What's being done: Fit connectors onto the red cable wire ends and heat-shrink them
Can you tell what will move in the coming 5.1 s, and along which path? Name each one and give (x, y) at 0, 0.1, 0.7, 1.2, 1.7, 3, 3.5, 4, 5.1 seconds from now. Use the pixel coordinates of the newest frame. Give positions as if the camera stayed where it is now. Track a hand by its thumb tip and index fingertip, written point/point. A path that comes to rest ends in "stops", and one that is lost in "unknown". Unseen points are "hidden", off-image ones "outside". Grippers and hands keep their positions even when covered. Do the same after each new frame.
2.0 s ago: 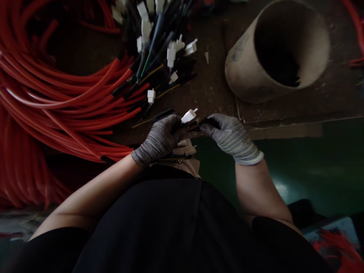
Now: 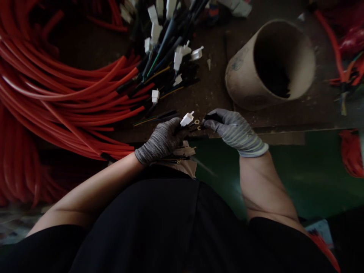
red cable with white connector and ring terminals: (184, 124) (184, 125) (184, 125) (186, 128) (184, 127) (158, 98) hidden hidden hidden
red cable with white connector and ring terminals: hidden hidden hidden hidden hidden hidden (142, 127) (159, 125) (166, 119)
left hand: (188, 129)/(187, 129) (187, 129)/(186, 130) (187, 129)/(185, 127) (187, 131)/(183, 132) (188, 130)/(183, 130) (154, 123)/(152, 112) (122, 144)/(127, 143) (152, 132)/(160, 125) (165, 125)/(163, 122)
right hand: (200, 121)/(201, 122) (197, 123)/(197, 123) (201, 118)/(201, 119) (192, 121)/(196, 126) (202, 118)/(200, 120) (189, 122)/(187, 121) (179, 132)/(181, 136) (185, 105)/(181, 117) (181, 117)/(184, 119)

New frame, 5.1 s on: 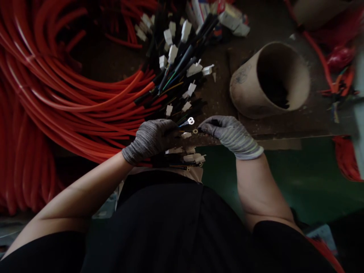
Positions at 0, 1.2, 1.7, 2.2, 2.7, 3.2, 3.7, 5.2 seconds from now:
red cable with white connector and ring terminals: (180, 127) (181, 130) (181, 130) (181, 131) (181, 132) (181, 127) (181, 123) (180, 103)
right hand: (196, 126)/(196, 128) (190, 132)/(188, 131) (194, 127)/(194, 129) (184, 133)/(184, 132) (258, 98)/(253, 96) (259, 84)/(259, 77) (245, 86)/(248, 77) (218, 122)/(216, 118)

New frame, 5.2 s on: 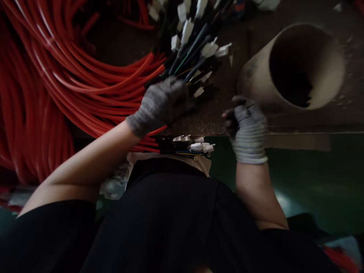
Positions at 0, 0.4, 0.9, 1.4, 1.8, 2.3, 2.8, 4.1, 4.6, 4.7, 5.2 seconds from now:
red cable with white connector and ring terminals: hidden (185, 147) (210, 123) (206, 125) (207, 126) (211, 126) (205, 120) (206, 124) (206, 124) (207, 122) (208, 119)
bunch of black heat-shrink sleeves: hidden hidden hidden hidden hidden hidden hidden (325, 52) (309, 66) (316, 63) (347, 43)
left hand: (185, 108)/(179, 103) (170, 144)/(168, 145) (195, 131)/(197, 121) (199, 128)/(196, 125) (203, 128)/(197, 126) (202, 131)/(197, 126) (198, 123)/(194, 121) (199, 127)/(199, 122) (196, 128)/(198, 121) (196, 127)/(198, 122) (200, 125)/(198, 122)
right hand: (232, 105)/(230, 102) (204, 147)/(199, 147) (231, 128)/(230, 125) (225, 125)/(223, 127) (224, 123)/(222, 124) (212, 126)/(210, 124) (282, 81)/(279, 76) (317, 52)/(305, 50) (319, 52)/(316, 41) (319, 52)/(315, 42) (321, 50)/(323, 33)

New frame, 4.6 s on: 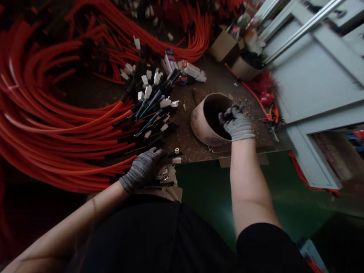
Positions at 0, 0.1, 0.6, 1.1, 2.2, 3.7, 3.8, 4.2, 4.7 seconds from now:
red cable with white connector and ring terminals: (169, 155) (170, 153) (171, 151) (169, 154) (169, 152) (165, 153) (164, 139) (160, 142) hidden
bunch of black heat-shrink sleeves: (229, 115) (231, 114) (233, 111) (194, 141) (192, 137) (184, 142) (203, 129) (191, 160) (183, 161)
left hand: (163, 158)/(165, 152) (163, 158)/(164, 153) (165, 156)/(165, 153) (166, 156)/(163, 155) (164, 155)/(164, 153) (162, 158)/(162, 150) (155, 150)/(158, 141) (145, 167)/(146, 164) (157, 156)/(156, 146)
right hand: (230, 109)/(228, 103) (230, 109)/(227, 103) (224, 112)/(222, 104) (187, 142)/(188, 143) (189, 140)/(186, 139) (182, 139)/(179, 141) (192, 134)/(187, 132) (186, 156)/(186, 156) (183, 164)/(182, 163)

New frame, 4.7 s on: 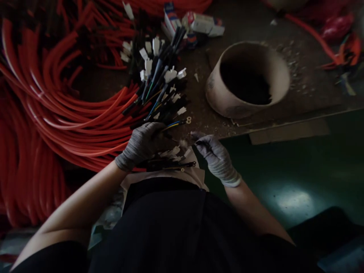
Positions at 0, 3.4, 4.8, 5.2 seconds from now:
red cable with white connector and ring terminals: (172, 127) (181, 134) (181, 133) (182, 130)
bunch of black heat-shrink sleeves: (197, 140) hidden (197, 113) (211, 114)
left hand: (168, 137)/(167, 127) (175, 134)/(175, 131) (176, 135)/(175, 132) (177, 131)/(177, 132)

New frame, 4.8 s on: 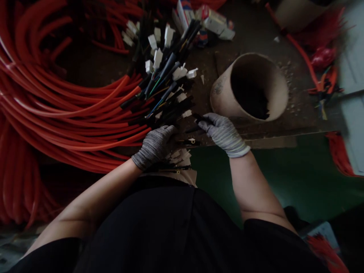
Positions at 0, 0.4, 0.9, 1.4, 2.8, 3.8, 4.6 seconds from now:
red cable with white connector and ring terminals: (182, 136) (184, 134) (182, 130) (181, 131) (179, 119) hidden hidden
bunch of black heat-shrink sleeves: (202, 119) (215, 122) (206, 120) (203, 124) hidden hidden (227, 129)
left hand: (177, 138)/(175, 134) (180, 135)/(178, 135) (177, 133)/(175, 132) (176, 133)/(174, 132) (222, 131)/(220, 110) (194, 148)/(205, 129) (152, 156)/(151, 151)
right hand: (192, 125)/(190, 125) (209, 126)/(207, 124) (198, 126)/(197, 126) (191, 127)/(190, 128) (194, 124)/(190, 127) (182, 142)/(178, 133) (227, 121)/(222, 124)

